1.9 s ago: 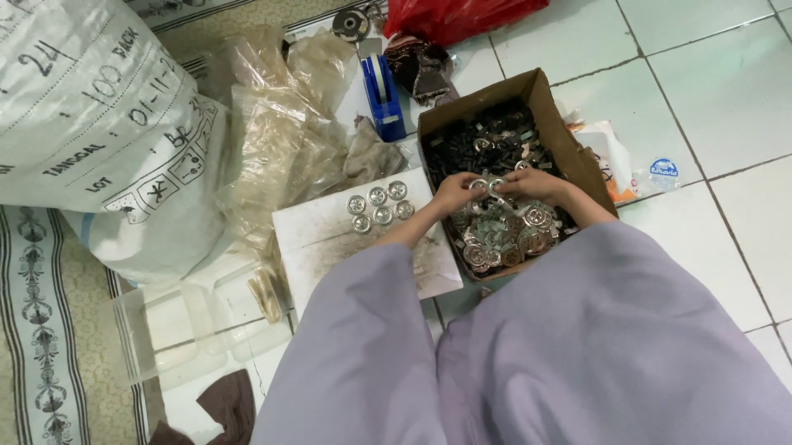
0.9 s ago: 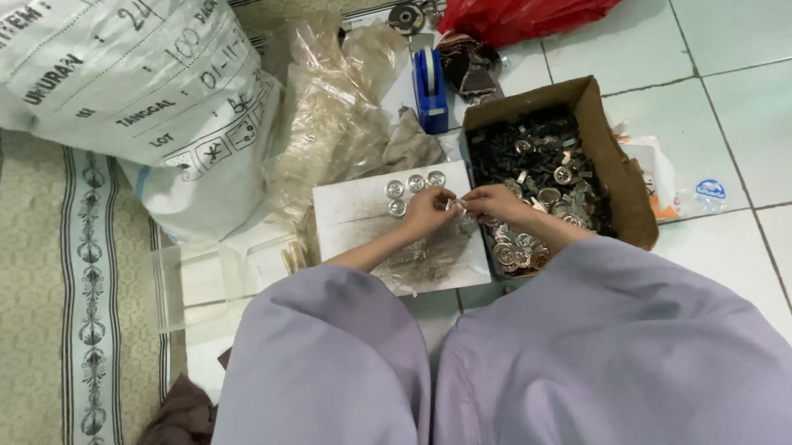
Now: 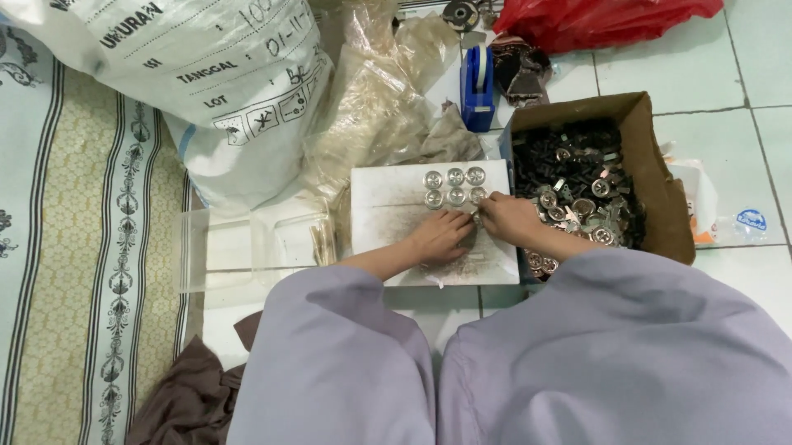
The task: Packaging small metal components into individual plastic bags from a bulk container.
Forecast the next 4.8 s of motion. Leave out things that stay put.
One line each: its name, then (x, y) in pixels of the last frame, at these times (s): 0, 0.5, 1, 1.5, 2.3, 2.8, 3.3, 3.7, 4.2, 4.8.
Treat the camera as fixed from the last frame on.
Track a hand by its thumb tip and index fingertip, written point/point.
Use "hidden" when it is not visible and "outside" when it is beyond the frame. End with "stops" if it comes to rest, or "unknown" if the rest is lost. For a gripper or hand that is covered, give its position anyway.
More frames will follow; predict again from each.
silver round metal piece: hidden hidden hidden hidden (524, 181) (450, 193) (450, 216) (451, 221) (456, 219) (446, 220)
left hand: (464, 251)/(473, 224) (499, 226)/(511, 203) (535, 216)/(539, 202) (518, 230)/(516, 221) (524, 185)/(522, 176) (440, 204)/(440, 198) (440, 238)/(443, 222) (440, 241)/(450, 220) (445, 245)/(456, 216) (505, 199)/(505, 174)
right hand: (486, 216)/(484, 208) (523, 186)/(525, 176) (543, 216)/(545, 191) (540, 217)/(540, 204) (533, 178)/(529, 174) (464, 201)/(458, 196) (462, 218)/(461, 213) (479, 232)/(474, 212) (477, 231)/(473, 216) (518, 182)/(522, 161)

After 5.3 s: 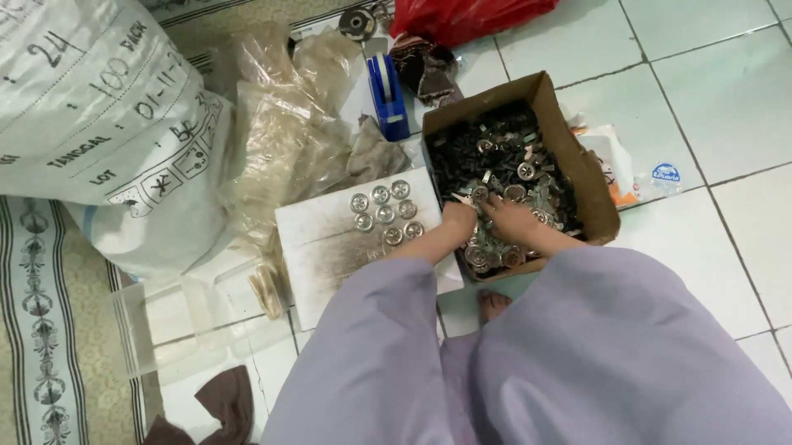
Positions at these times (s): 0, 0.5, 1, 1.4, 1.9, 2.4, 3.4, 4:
silver round metal piece: hidden hidden (474, 189) (415, 199) (377, 238) (387, 240) hidden (379, 250)
left hand: (465, 220)/(462, 223) (472, 220)/(470, 224) (469, 194)/(466, 190) (412, 201)/(408, 200) (376, 249)/(372, 247) (377, 256)/(377, 238) (411, 221)/(411, 202) (475, 210)/(477, 200)
right hand: (495, 231)/(486, 205) (497, 219)/(486, 203) (476, 198)/(478, 195) (423, 199)/(424, 200) (387, 245)/(392, 238) (396, 229)/(398, 220) (422, 209)/(415, 202) (503, 209)/(504, 191)

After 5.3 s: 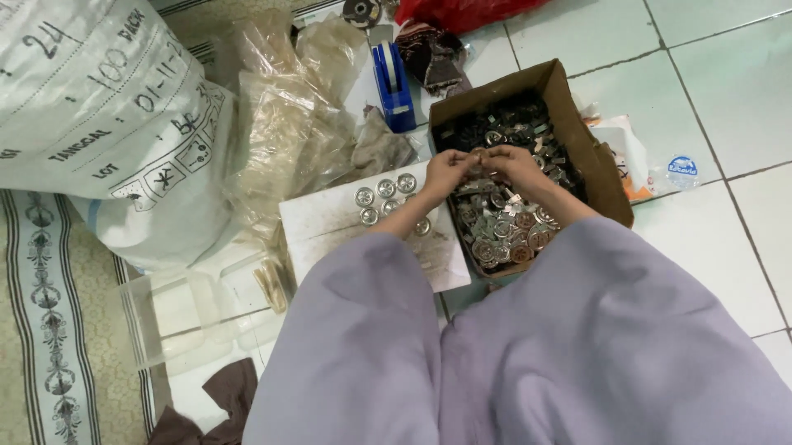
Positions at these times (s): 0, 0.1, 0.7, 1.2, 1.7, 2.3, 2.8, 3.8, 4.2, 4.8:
copper-toned round metal piece: (478, 156) (472, 155) (458, 154) (389, 184) (364, 234) (374, 227) stops
small clear plastic bag: hidden hidden hidden hidden hidden hidden hidden (277, 175) (273, 168) (322, 163)
left hand: (476, 160)/(468, 160) (468, 161)/(460, 164) (465, 160)/(459, 155) (383, 188)/(377, 184) (352, 242)/(349, 236) (371, 251)/(370, 227) (338, 210)/(330, 195) (273, 189)/(252, 199) (251, 184)/(249, 187) (259, 131)/(265, 127)
right hand: (480, 163)/(482, 155) (478, 161)/(477, 155) (465, 153)/(464, 151) (393, 182)/(392, 176) (371, 233)/(368, 225) (384, 239)/(375, 224) (344, 209)/(346, 198) (294, 184)/(296, 156) (303, 177)/(299, 145) (356, 162)/(356, 162)

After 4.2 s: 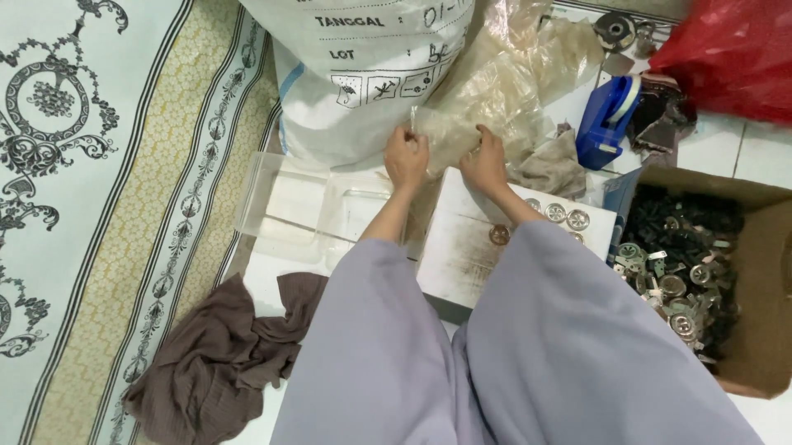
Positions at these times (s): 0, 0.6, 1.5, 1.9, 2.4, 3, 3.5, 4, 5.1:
small clear plastic bag: (445, 133) (508, 161) (531, 167) (546, 156) (468, 182) (522, 191) (532, 188) (536, 196) (499, 218)
left hand: (420, 137)/(413, 136) (479, 99)/(479, 97) (487, 133)/(483, 124) (477, 118)/(476, 113) (435, 145)/(434, 147) (532, 187)/(520, 184) (527, 205)/(511, 201) (530, 197)/(535, 187) (495, 219)/(485, 218)
right hand: (465, 158)/(479, 126) (540, 179)/(536, 178) (589, 193)/(586, 187) (625, 162)/(634, 145) (607, 163)/(614, 148) (527, 203)/(524, 181) (558, 186)/(562, 173) (551, 186)/(559, 183) (499, 266)/(498, 249)

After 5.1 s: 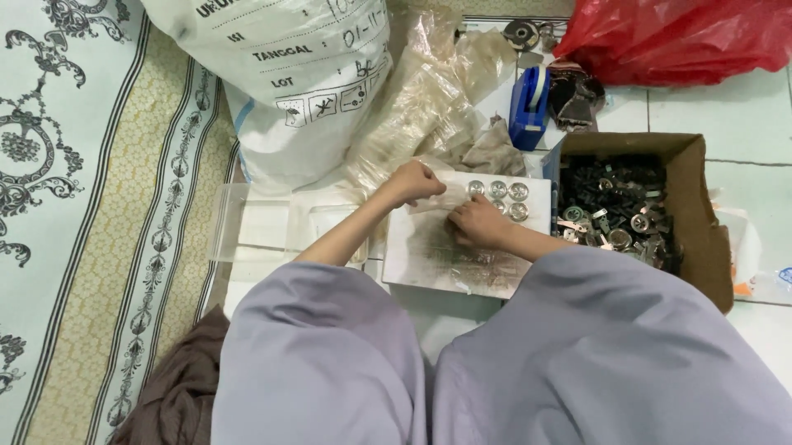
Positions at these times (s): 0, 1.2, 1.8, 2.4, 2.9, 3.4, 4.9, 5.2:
copper-toned round metal piece: (453, 220) (461, 163) (449, 153) (445, 151) (439, 153) (433, 155) hidden hidden
small clear plastic bag: (445, 189) (447, 176) (443, 158) (439, 155) (445, 146) (439, 140) (456, 219) (451, 214)
left hand: (442, 189)/(434, 192) (456, 162)/(456, 157) (443, 148)/(446, 148) (441, 138)/(447, 134) (445, 132)/(449, 128) (424, 123)/(429, 120) (468, 206)/(466, 206) (463, 200)/(460, 200)
right hand: (459, 235)/(455, 221) (469, 159)/(468, 155) (461, 147)/(460, 144) (457, 145)/(459, 149) (455, 152)/(459, 155) (459, 145)/(454, 128) (475, 202)/(473, 179) (472, 201)/(477, 177)

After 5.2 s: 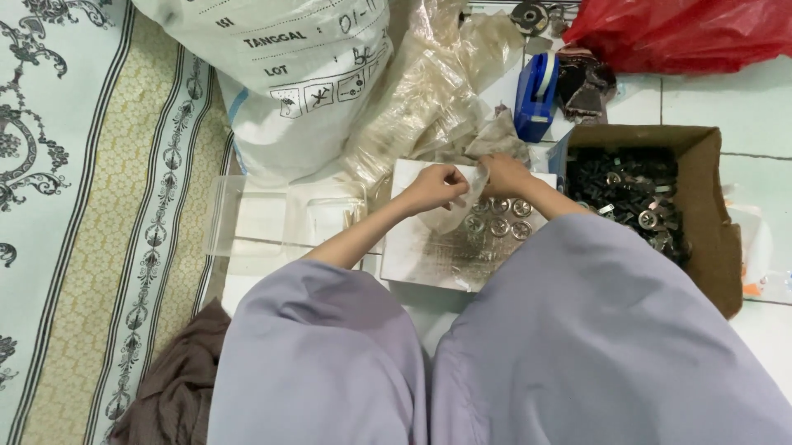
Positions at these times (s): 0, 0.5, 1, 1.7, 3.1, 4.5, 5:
small clear plastic bag: (454, 204) (452, 202) (444, 190) (410, 178) (427, 156) (495, 182) (431, 142)
silver round metal piece: (481, 169) (488, 150) (460, 158) hidden hidden hidden hidden
left hand: (466, 190)/(463, 190) (466, 184)/(463, 184) (455, 175)/(454, 172) (425, 148)/(424, 144) (420, 146)/(416, 149) (494, 171)/(492, 168) (425, 128)/(421, 124)
right hand: (475, 191)/(481, 165) (498, 150)/(495, 139) (464, 164)/(462, 145) (480, 211)/(476, 189) (478, 229)/(474, 207) (507, 166)/(522, 148) (496, 166)/(494, 152)

